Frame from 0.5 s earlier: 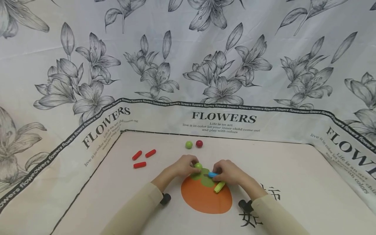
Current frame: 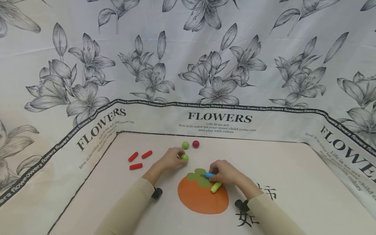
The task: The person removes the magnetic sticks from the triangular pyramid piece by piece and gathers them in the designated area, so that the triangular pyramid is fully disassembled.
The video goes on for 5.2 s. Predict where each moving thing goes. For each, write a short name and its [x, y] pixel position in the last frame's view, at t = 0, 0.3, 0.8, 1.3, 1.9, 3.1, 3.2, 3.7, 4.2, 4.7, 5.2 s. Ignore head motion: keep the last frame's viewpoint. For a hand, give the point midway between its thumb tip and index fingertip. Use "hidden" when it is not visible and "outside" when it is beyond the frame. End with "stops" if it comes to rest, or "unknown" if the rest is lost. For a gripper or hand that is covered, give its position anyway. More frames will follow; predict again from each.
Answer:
green magnetic ball: [184, 158] [177, 150] [177, 146] stops
blue magnetic stick: [211, 175] [211, 176] [211, 176] [211, 176] [211, 176] [212, 176] [212, 175] [210, 174] [193, 167] [157, 162] [122, 163]
left hand: [193, 159] [185, 150] [184, 146] [181, 146] [204, 169] [217, 177] [217, 178] [215, 176] [198, 170] [163, 165] [130, 165]
right hand: [216, 178] [216, 178] [215, 178] [218, 178] [226, 177] stops

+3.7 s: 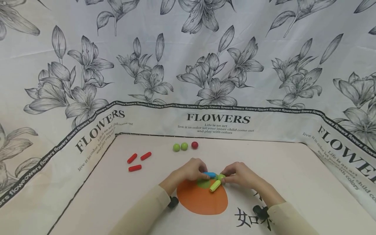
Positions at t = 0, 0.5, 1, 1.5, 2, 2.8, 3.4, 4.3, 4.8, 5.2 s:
blue magnetic stick: [209, 175] [191, 168] [156, 163] [121, 164] [119, 170] stops
yellow-green magnetic stick: [215, 185] [214, 184] [214, 185] [214, 184] [213, 184] [212, 184] [211, 179] stops
red magnetic stick: [230, 175] hidden hidden hidden hidden [233, 184] stops
left hand: [214, 176] [197, 170] [162, 166] [128, 167] [125, 172] [147, 166] [200, 176] [216, 179] stops

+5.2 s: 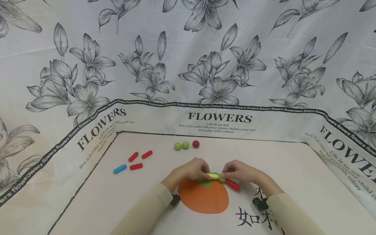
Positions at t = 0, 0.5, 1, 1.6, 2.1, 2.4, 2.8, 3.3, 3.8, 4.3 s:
yellow-green magnetic stick: [211, 176] [210, 175] [183, 164] [155, 159] stops
red magnetic stick: [232, 185] [232, 187] [231, 186] [231, 185] [226, 187] [216, 187] [216, 187] [214, 184] [213, 179] [210, 179]
left hand: [216, 177] [214, 176] [188, 167] [160, 160] [160, 160] [160, 160] [164, 158] [197, 173] [218, 182] [215, 182]

